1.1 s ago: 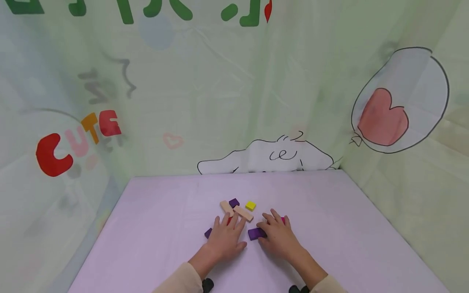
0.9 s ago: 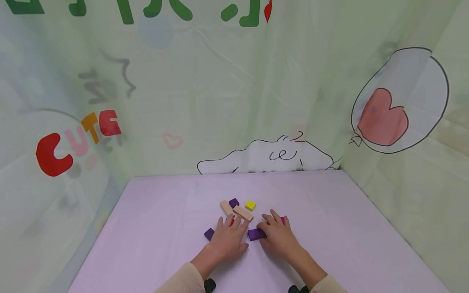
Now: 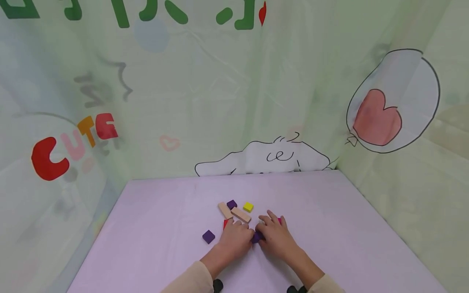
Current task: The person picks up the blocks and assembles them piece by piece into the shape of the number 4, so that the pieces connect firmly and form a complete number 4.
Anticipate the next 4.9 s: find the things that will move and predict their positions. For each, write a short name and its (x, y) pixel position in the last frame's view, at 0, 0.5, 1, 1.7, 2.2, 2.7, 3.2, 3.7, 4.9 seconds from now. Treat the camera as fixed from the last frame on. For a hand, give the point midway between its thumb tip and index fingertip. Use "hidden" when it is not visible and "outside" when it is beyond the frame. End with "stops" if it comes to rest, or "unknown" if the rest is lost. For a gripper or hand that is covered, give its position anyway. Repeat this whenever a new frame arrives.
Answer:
long purple block: (256, 237) (256, 234) (256, 235) (258, 243) (256, 254) (255, 255) (255, 258) (254, 261) (254, 263)
left hand: (261, 238) (252, 232) (245, 232) (245, 233) (244, 233) (242, 231) (226, 231) (222, 236) (225, 236)
right hand: (269, 236) (270, 236) (270, 238) (271, 245) (269, 255) (269, 256) (266, 257) (264, 261) (264, 262)

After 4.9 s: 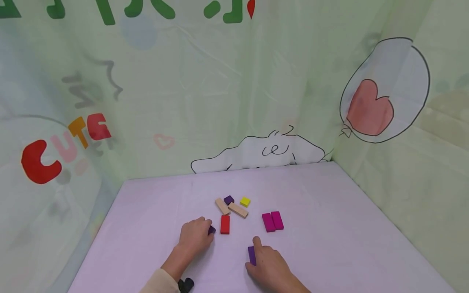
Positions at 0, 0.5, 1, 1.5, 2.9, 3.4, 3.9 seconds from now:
small dark purple square block: (211, 230) (212, 229) (214, 228) (217, 226) (246, 223) stops
left hand: (222, 231) (224, 230) (225, 229) (230, 228) (257, 222) stops

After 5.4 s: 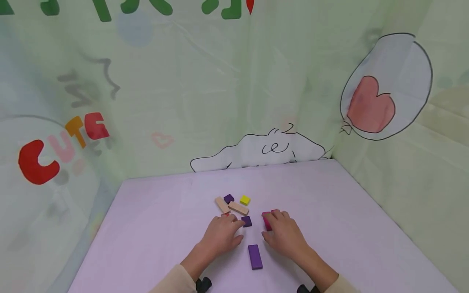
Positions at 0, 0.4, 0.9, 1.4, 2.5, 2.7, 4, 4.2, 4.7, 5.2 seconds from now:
magenta rectangular block: (267, 221) (268, 221) (267, 222) (267, 222) (251, 234) stops
left hand: (254, 230) (240, 227) (260, 229) stops
right hand: (274, 225) (275, 219) (275, 220) (275, 219) (258, 237) stops

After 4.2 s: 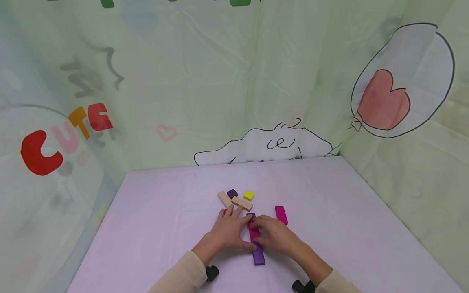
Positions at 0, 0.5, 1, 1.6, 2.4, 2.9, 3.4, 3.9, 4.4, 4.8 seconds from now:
magenta rectangular block: (281, 215) (281, 215) (281, 215) (280, 213) (278, 211) (269, 211) (266, 214) (262, 216) stops
right hand: (264, 235) (264, 234) (264, 235) (266, 216) (289, 209) (278, 210) (274, 214) (271, 216) stops

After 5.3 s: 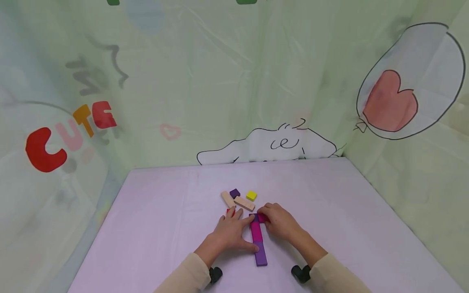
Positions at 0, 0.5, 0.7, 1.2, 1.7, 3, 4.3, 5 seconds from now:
red rectangular block: (229, 212) (229, 212) (229, 212) (229, 212) (229, 212) (233, 218) (234, 215) (242, 218)
right hand: (272, 218) (271, 217) (272, 220) (267, 234) (265, 236) stops

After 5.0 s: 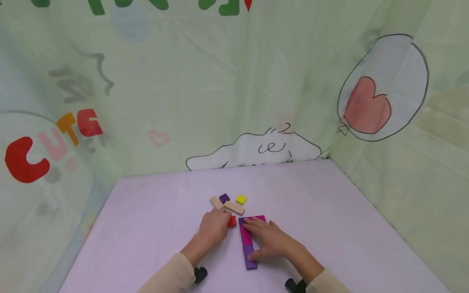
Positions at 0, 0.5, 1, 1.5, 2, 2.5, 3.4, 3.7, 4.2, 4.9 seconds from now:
left hand: (239, 222) (241, 222) (242, 223) (242, 224) (243, 224) (244, 226) (255, 240) stops

